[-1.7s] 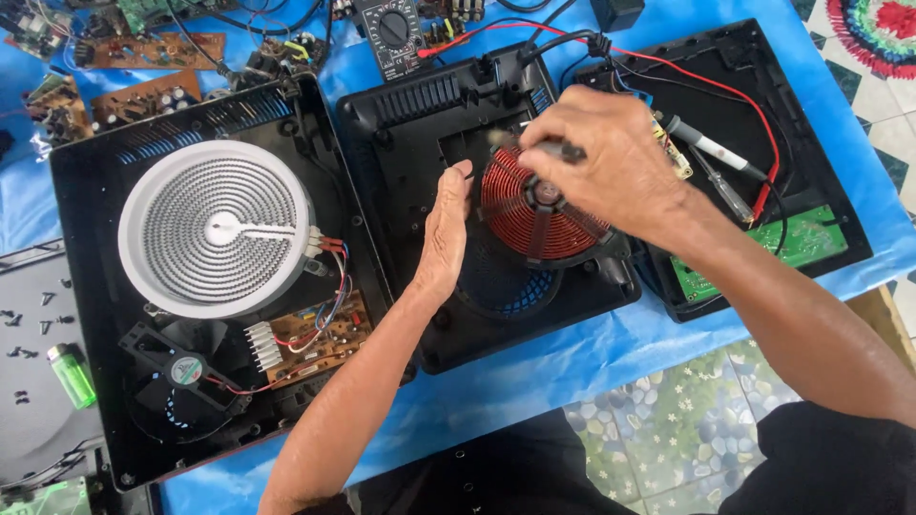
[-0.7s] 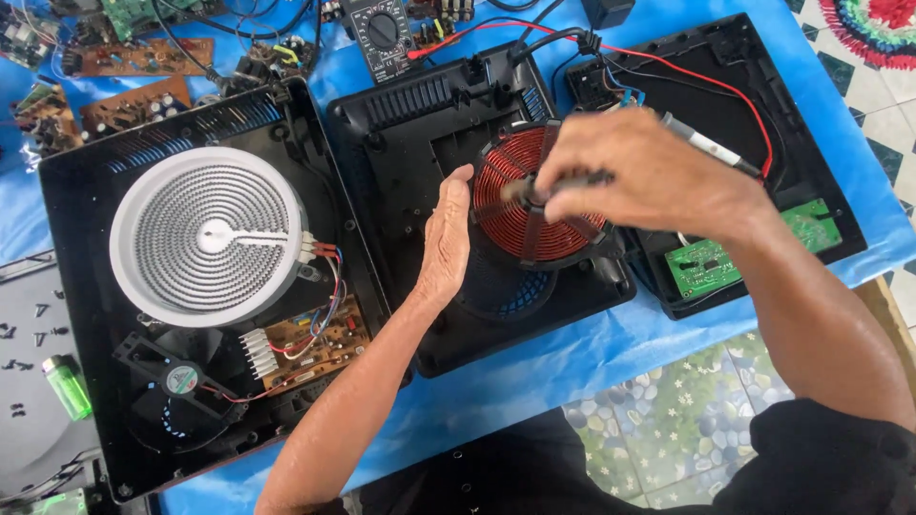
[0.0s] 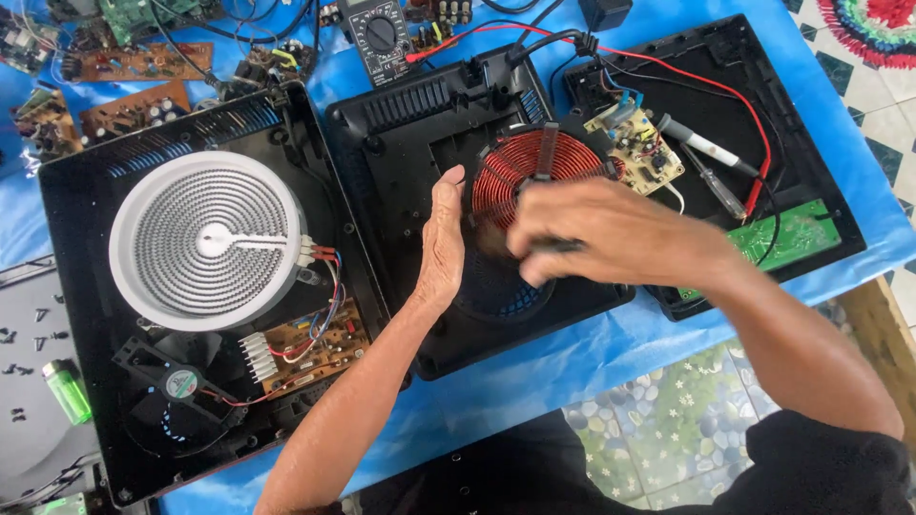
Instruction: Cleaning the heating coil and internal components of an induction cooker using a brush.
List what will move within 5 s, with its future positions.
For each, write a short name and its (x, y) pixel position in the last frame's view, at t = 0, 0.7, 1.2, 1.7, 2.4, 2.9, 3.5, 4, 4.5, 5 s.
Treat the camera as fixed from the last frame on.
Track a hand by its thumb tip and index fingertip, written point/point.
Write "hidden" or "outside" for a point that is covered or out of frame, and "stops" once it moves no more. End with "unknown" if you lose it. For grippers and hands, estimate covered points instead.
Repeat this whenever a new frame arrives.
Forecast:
small paintbrush with black handle: (524, 243) (632, 214) (585, 198) (600, 210) (528, 230) (670, 178) (666, 155) (642, 88) (632, 110) (575, 82)
left hand: (443, 194)/(460, 166) (455, 192)/(470, 170) (462, 197)/(474, 174) (462, 196)/(478, 174) (466, 197)/(482, 177) stops
right hand: (525, 272)/(524, 262) (603, 244)/(625, 249) (554, 206)/(561, 224) (566, 224)/(570, 236) (503, 246)/(531, 257) (652, 169)/(666, 200) (659, 164)/(662, 174) (639, 91)/(640, 94) (631, 118)/(636, 126) (569, 86)/(578, 90)

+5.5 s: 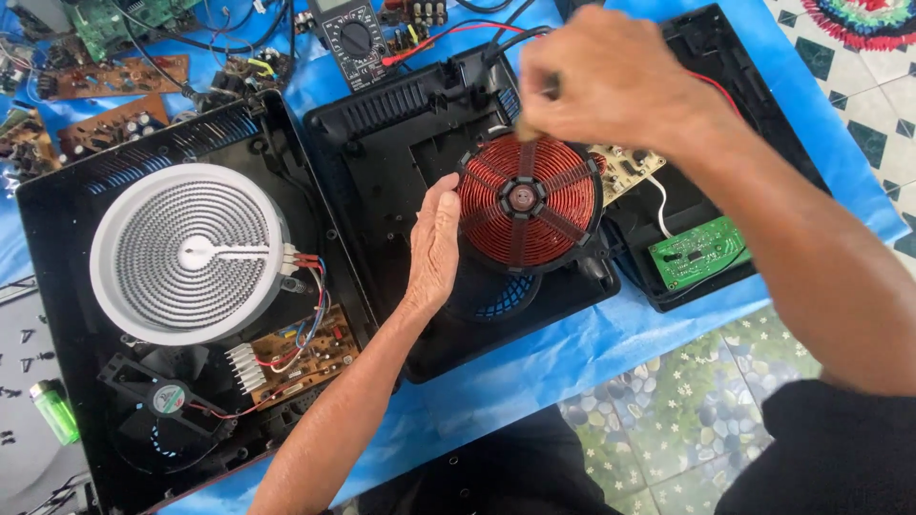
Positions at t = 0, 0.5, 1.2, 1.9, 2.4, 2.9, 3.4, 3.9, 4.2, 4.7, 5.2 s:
small paintbrush with black handle: (538, 103) (453, 130) (548, 230) (564, 84) (452, 147) (525, 116) (527, 164) (555, 222) (625, 136) (609, 259) (666, 127)
left hand: (447, 200)/(459, 177) (433, 196)/(442, 172) (409, 192)/(436, 172) (420, 197)/(438, 172) (410, 194)/(445, 165) (408, 196)/(438, 170) (413, 194)/(440, 171) (445, 196)/(442, 175) (468, 213)/(445, 177) (492, 219)/(476, 178) (547, 299)/(539, 246)
right hand: (513, 126)/(547, 119) (459, 128)/(458, 131) (529, 231)/(535, 245) (551, 106)/(561, 104) (444, 143)/(447, 152) (512, 108)/(511, 127) (500, 153)/(510, 174) (536, 228)/(548, 243) (589, 148)/(591, 159) (593, 271)/(596, 281) (653, 120)/(655, 129)

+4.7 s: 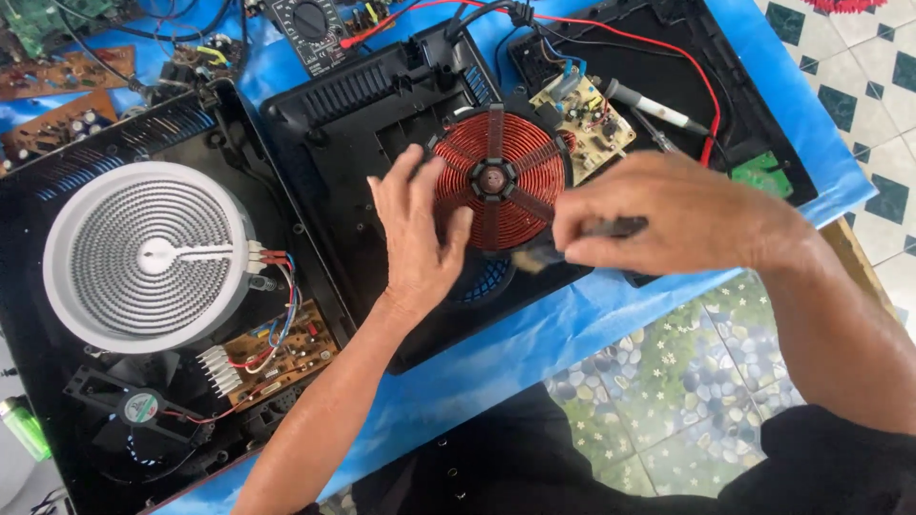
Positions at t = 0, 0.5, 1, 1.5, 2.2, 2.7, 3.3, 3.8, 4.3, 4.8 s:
small paintbrush with black handle: (580, 240) (631, 102) (586, 65) (631, 130) (386, 110) (368, 114) (351, 119) (393, 88) (390, 108) (386, 129)
left hand: (462, 205)/(442, 163) (524, 283)/(512, 230) (486, 231)/(508, 216) (486, 222)/(501, 216) (498, 222)/(506, 212) (493, 224)/(502, 213) (506, 238)/(506, 225) (498, 227)/(506, 220) (502, 232)/(508, 214) (511, 243)/(509, 227)
right hand: (563, 254)/(568, 263) (618, 95)/(620, 103) (570, 45)/(574, 59) (629, 131)/(624, 130) (379, 108)/(380, 106) (367, 62)/(367, 80) (346, 111)/(355, 117) (388, 88)/(390, 98) (384, 69)/(378, 53) (389, 147)/(398, 152)

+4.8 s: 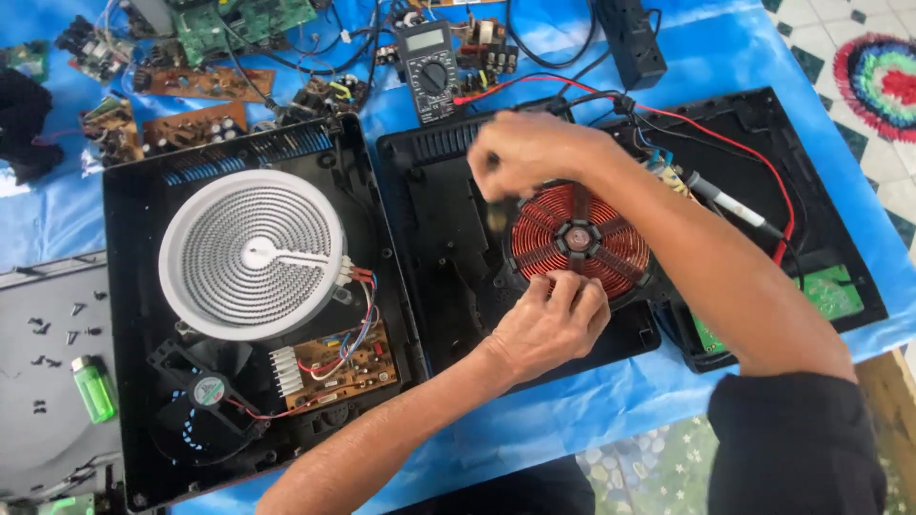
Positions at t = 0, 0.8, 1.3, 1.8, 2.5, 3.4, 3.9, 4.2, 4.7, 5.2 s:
small paintbrush with black handle: (494, 183) hidden hidden (819, 62) (705, 184) (715, 233) (675, 247) (664, 240) (669, 240) (641, 193)
round copper induction coil: (577, 239) (580, 243) (583, 240) (576, 196) (568, 134) (535, 133) (479, 140) (460, 134) (451, 137) (441, 137)
cream circuit board with heatsink: (667, 183) (667, 183) (667, 183) (667, 183) (629, 215) (631, 215) (567, 230) (550, 222) stops
left hand: (592, 307)/(592, 292) (595, 297)/(597, 285) (596, 295)/(602, 280) (538, 201)/(567, 190) (528, 155)/(528, 134) (505, 121)/(496, 134) (439, 133)/(413, 157) (415, 128)/(409, 125) (407, 130)/(398, 124) (393, 136)/(385, 116)
right hand: (493, 200)/(499, 205) (475, 147)/(471, 152) (511, 132)/(503, 138) (738, 12)/outside (692, 181)/(693, 170) (684, 168)/(678, 175) (621, 190)/(651, 197) (601, 184)/(606, 186) (611, 180)/(605, 179) (638, 183)/(629, 181)

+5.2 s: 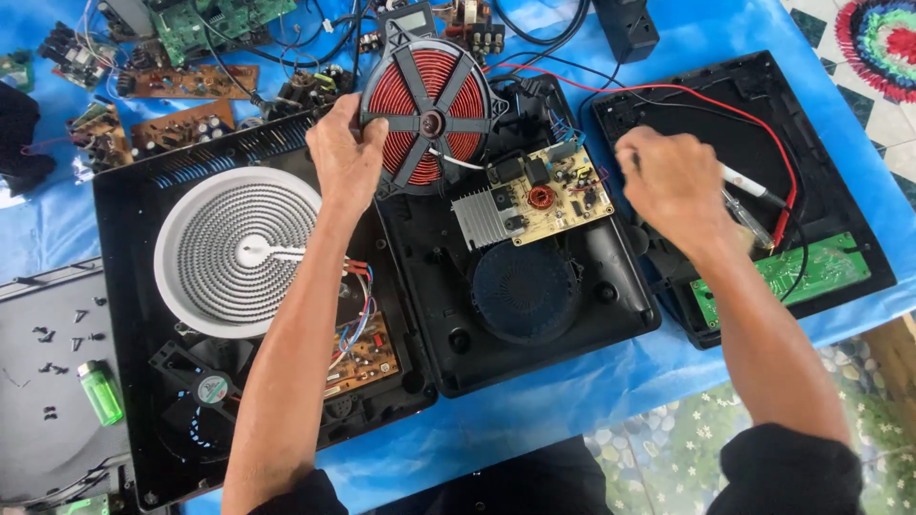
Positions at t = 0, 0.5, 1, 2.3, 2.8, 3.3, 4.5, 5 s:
small paintbrush with black handle: (637, 166) (751, 250) (696, 287) (548, 123) (555, 116) (593, 86) (616, 129) (608, 136)
left hand: (381, 122)/(371, 101) (404, 165)/(446, 159) (406, 142)/(408, 155) (539, 302)/(526, 264) (501, 276)/(493, 263) (501, 265)/(481, 217) stops
right hand: (632, 155)/(624, 154) (870, 266)/(803, 199) (884, 339)/(752, 279) (542, 111)/(544, 112) (545, 106)/(547, 110) (579, 69)/(597, 80) (604, 126)/(613, 121) (591, 144)/(591, 144)

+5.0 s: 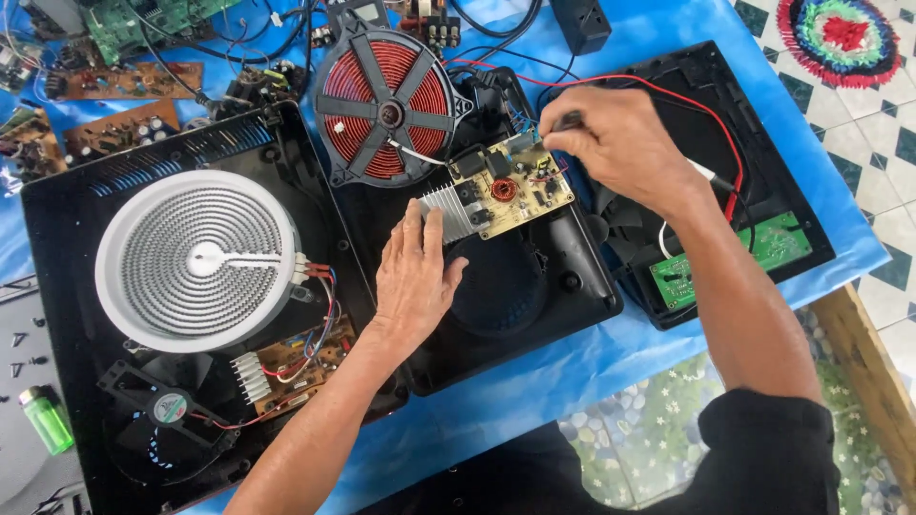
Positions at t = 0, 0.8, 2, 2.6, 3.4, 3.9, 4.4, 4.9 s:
small paintbrush with black handle: (561, 126) (625, 126) (588, 178) (569, 190) (525, 210) (518, 226) (505, 229) (474, 134)
right hand: (545, 134)/(544, 135) (621, 107)/(624, 110) (577, 171)/(581, 166) (557, 172)/(562, 184) (504, 220)/(517, 210) (497, 234)/(507, 231) (485, 228)/(489, 235) (471, 118)/(475, 126)

